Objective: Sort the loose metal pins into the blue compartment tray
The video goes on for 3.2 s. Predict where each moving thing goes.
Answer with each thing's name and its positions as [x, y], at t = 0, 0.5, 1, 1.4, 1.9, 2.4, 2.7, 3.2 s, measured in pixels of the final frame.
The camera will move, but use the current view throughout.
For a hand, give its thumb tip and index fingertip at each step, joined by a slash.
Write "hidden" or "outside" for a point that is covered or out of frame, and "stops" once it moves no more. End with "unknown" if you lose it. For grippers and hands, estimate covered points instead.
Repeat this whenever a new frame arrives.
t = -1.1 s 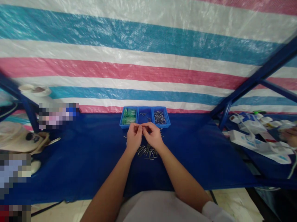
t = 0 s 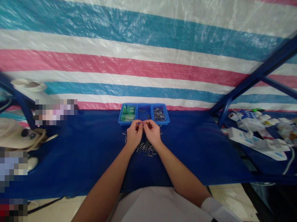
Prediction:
small metal pin: [142, 122] [142, 124] [145, 124] [142, 131] stops
left hand: [142, 123]/[142, 123] [142, 125]/[142, 125] [144, 126]/[145, 125] [142, 134]/[142, 133] [140, 132]/[140, 131] [140, 131]/[141, 130] [140, 131]/[140, 131] [138, 131]/[138, 131]
right hand: [144, 123]/[143, 123] [144, 125]/[142, 126] [147, 126]/[144, 127] [144, 135]/[141, 135] [146, 131]/[143, 129] stops

